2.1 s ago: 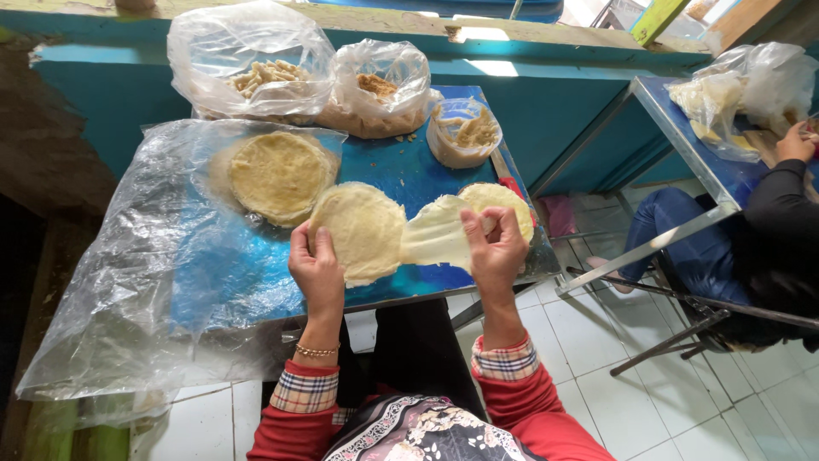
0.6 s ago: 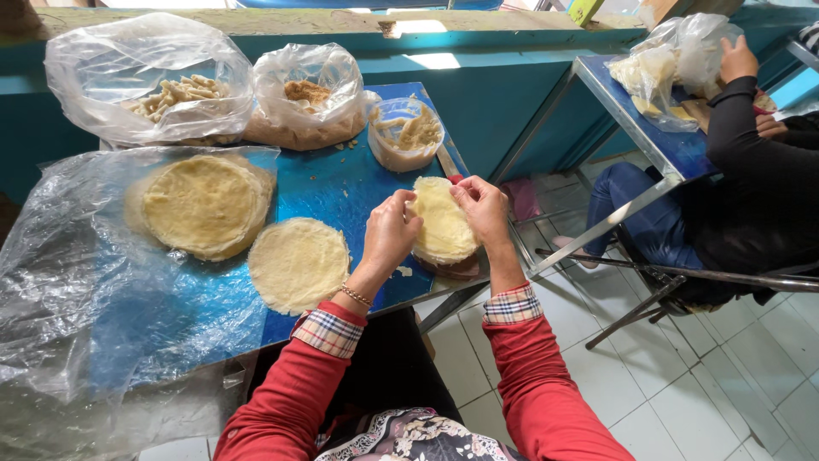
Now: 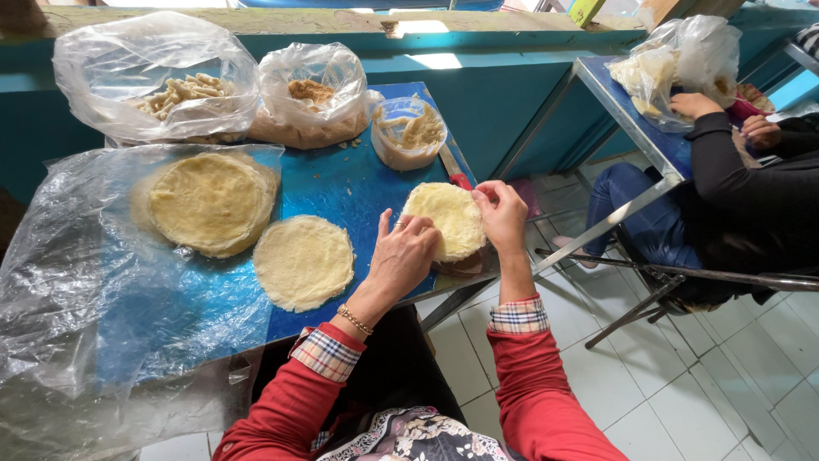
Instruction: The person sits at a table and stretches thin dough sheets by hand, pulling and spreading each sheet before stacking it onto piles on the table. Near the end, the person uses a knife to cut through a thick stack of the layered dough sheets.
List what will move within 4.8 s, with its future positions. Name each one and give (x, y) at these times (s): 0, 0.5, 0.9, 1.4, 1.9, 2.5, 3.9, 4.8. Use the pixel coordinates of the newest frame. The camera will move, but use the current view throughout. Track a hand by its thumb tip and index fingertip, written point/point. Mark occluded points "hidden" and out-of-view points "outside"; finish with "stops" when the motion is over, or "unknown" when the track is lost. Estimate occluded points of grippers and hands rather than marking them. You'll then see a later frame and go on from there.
thin bunch of round dough sheets: (303, 261) (303, 261) (316, 249) (321, 245) (326, 242) (331, 243) (339, 281) (309, 263)
left hand: (432, 242)/(434, 241) (268, 282)/(268, 267) (310, 304)/(291, 280) (315, 269)/(309, 257) (324, 269)/(308, 253) (335, 270)/(308, 240) (312, 258)/(321, 247) (268, 261)/(282, 253)
right hand: (473, 191)/(480, 187) (335, 299)/(336, 280) (336, 278)/(338, 270) (340, 282)/(342, 267) (341, 272)/(340, 262) (350, 255)/(344, 258) (349, 244)/(357, 240) (453, 155)/(455, 159)

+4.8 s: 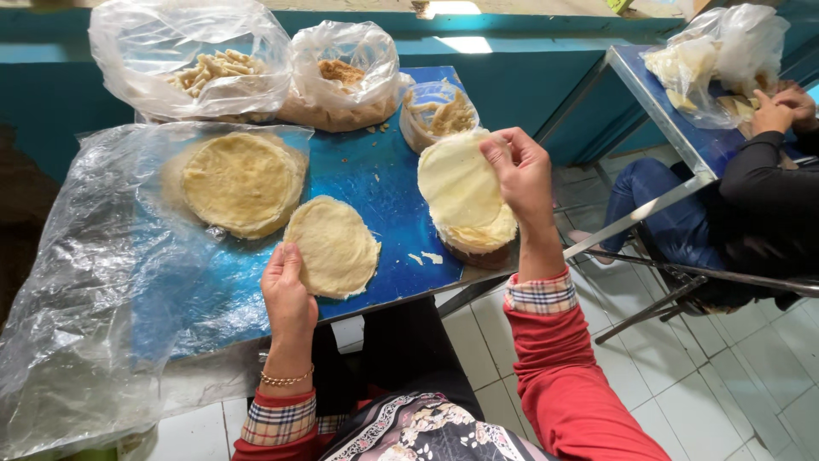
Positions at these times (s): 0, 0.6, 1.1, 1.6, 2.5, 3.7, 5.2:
thin bunch of round dough sheets: (331, 247) (334, 250) (349, 243) (351, 236) (364, 248) (353, 268) (305, 254)
single thin dough sheet: (461, 181) (474, 208) (475, 207) (475, 207) (475, 207) (475, 207) hidden
left hand: (290, 244)/(305, 236) (293, 245)/(307, 235) (310, 244)/(320, 222) (348, 265)/(336, 231) (360, 267)/(353, 242) (340, 266)/(340, 255) (287, 257)/(283, 244)
right hand: (483, 144)/(484, 148) (499, 192)/(508, 176) (415, 242)/(421, 227) (362, 260)/(361, 255) (371, 248)/(378, 241) (369, 253)/(377, 236) (498, 178)/(504, 176)

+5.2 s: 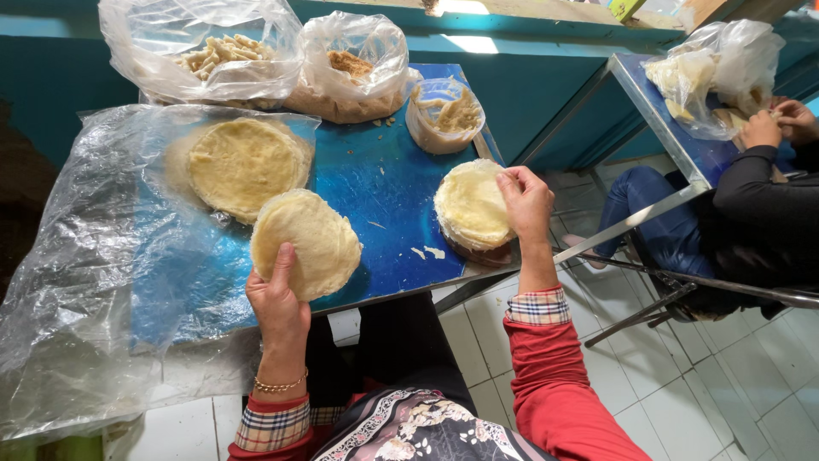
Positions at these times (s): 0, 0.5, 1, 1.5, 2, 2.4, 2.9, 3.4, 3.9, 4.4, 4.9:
thin bunch of round dough sheets: (306, 245) (323, 246) (350, 238) (357, 237) (369, 242) (364, 245) (360, 243) (343, 253) (333, 243) (323, 251) (323, 251)
single thin dough sheet: hidden hidden hidden hidden hidden hidden hidden (414, 230) (449, 204) (475, 190) (474, 202)
left hand: (287, 248)/(284, 234) (308, 246)/(307, 230) (347, 261)/(346, 229) (362, 272)/(350, 223) (361, 269)/(359, 227) (347, 264)/(355, 227) (348, 250)/(348, 226) (312, 252)/(311, 236) (301, 247)/(294, 231) stops
right hand: (500, 178)/(505, 176) (499, 187)/(509, 175) (365, 262)/(370, 250) (368, 278)/(370, 263) (389, 242)/(389, 237) (382, 236)/(393, 235) (369, 243)/(374, 218) (419, 202)/(430, 197) (468, 183)/(476, 176) (494, 160)/(494, 164) (486, 175)/(491, 172)

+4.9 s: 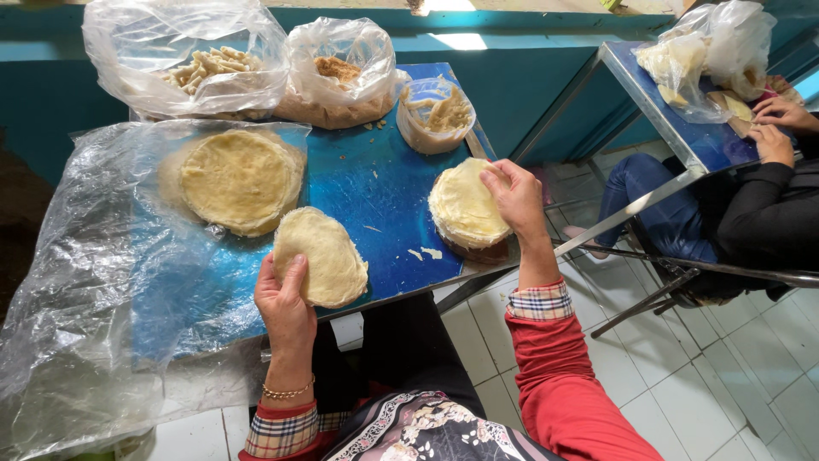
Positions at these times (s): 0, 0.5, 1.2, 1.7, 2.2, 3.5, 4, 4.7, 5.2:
thin bunch of round dough sheets: (321, 257) (323, 257) (325, 256) (353, 236) (353, 240) (356, 260) (351, 269) (329, 271) (330, 271)
single thin dough sheet: hidden hidden hidden hidden hidden hidden (414, 230) (468, 184) (471, 191)
left hand: (300, 258)/(290, 241) (301, 256)/(292, 241) (304, 256)/(297, 239) (357, 266)/(347, 236) (351, 256)/(348, 243) (352, 257)/(354, 250) (313, 265)/(317, 259) (304, 259)/(308, 257) (303, 259)/(308, 257)
right hand: (481, 172)/(486, 169) (488, 175)/(492, 175) (493, 189)/(507, 177) (364, 258)/(369, 245) (377, 248)/(374, 243) (374, 237)/(375, 235) (439, 186)/(444, 184) (492, 142)/(497, 151) (485, 151)/(487, 159)

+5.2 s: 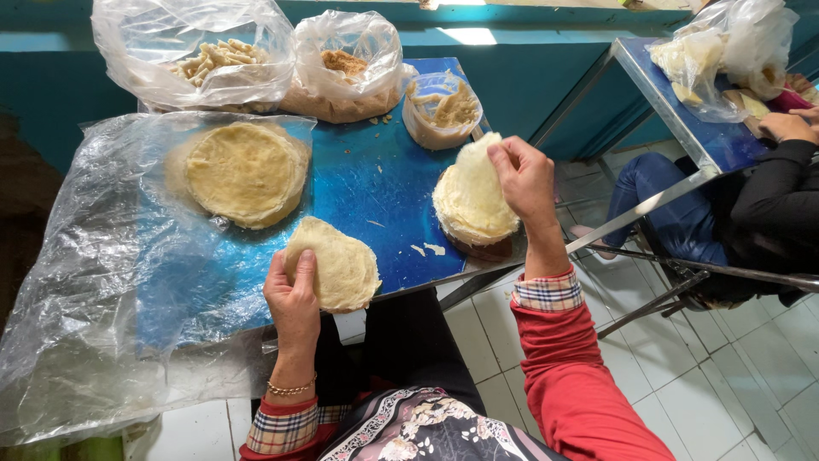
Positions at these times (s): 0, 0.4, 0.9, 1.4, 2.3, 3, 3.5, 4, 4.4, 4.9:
thin bunch of round dough sheets: (333, 265) (331, 266) (345, 260) (346, 249) (357, 263) (350, 260) (355, 261) (362, 255) (348, 234) (354, 245)
single thin dough sheet: (475, 187) (474, 196) (475, 205) stops
single thin dough sheet: hidden hidden hidden hidden hidden hidden hidden hidden (416, 210) (460, 180)
left hand: (307, 253)/(312, 250) (310, 251)/(313, 248) (330, 240)/(335, 229) (352, 256)/(351, 242) (352, 255)/(355, 250) (341, 247)/(341, 238) (367, 264)/(357, 251) (354, 257)/(352, 252) (330, 249)/(325, 246) (335, 246)/(329, 242)
right hand: (491, 148)/(494, 155) (498, 165)/(502, 169) (468, 188)/(482, 178) (372, 278)/(376, 257) (377, 264)/(379, 255) (370, 274)/(377, 262) (383, 254)/(373, 253) (384, 229)/(392, 229) (444, 184)/(448, 190) (489, 137)/(493, 144)

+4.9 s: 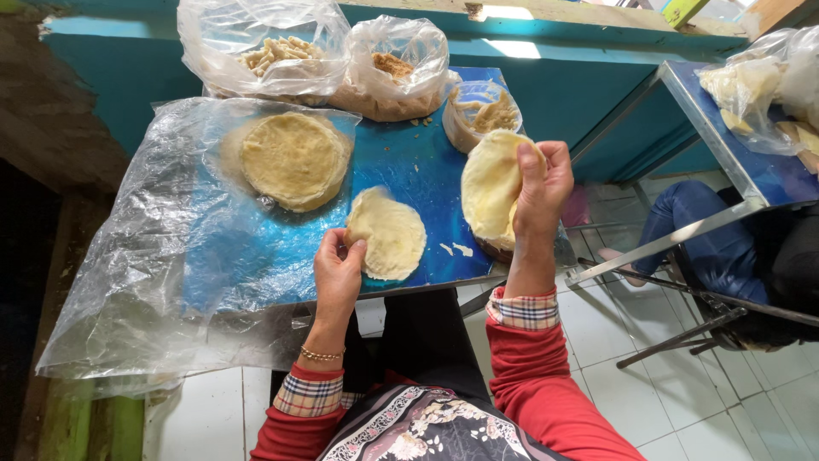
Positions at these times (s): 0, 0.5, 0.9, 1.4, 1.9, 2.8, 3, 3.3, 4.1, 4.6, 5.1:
thin bunch of round dough sheets: (386, 236) (365, 225) stops
single thin dough sheet: (493, 186) (406, 224) (388, 237) (385, 241) (385, 254) (390, 266) (392, 267) (392, 269) (392, 251) (413, 244) (402, 243)
left hand: (364, 239)/(359, 234) (396, 253)/(387, 236) (355, 239)/(377, 223) (380, 261)/(385, 237) (385, 262)/(380, 256) (376, 261)/(383, 264) (380, 267)/(388, 264) (384, 267)/(386, 264) (376, 257)/(369, 240) (376, 258)/(385, 253) (381, 243)/(376, 244)
right hand: (526, 145)/(530, 153) (428, 189)/(430, 186) (389, 253)/(392, 236) (396, 265)/(396, 257) (401, 263)/(397, 253) (396, 269)/(396, 263) (399, 268)/(399, 261) (398, 269)/(394, 264) (420, 254)/(415, 246) (423, 205)/(418, 202) (407, 203)/(401, 203)

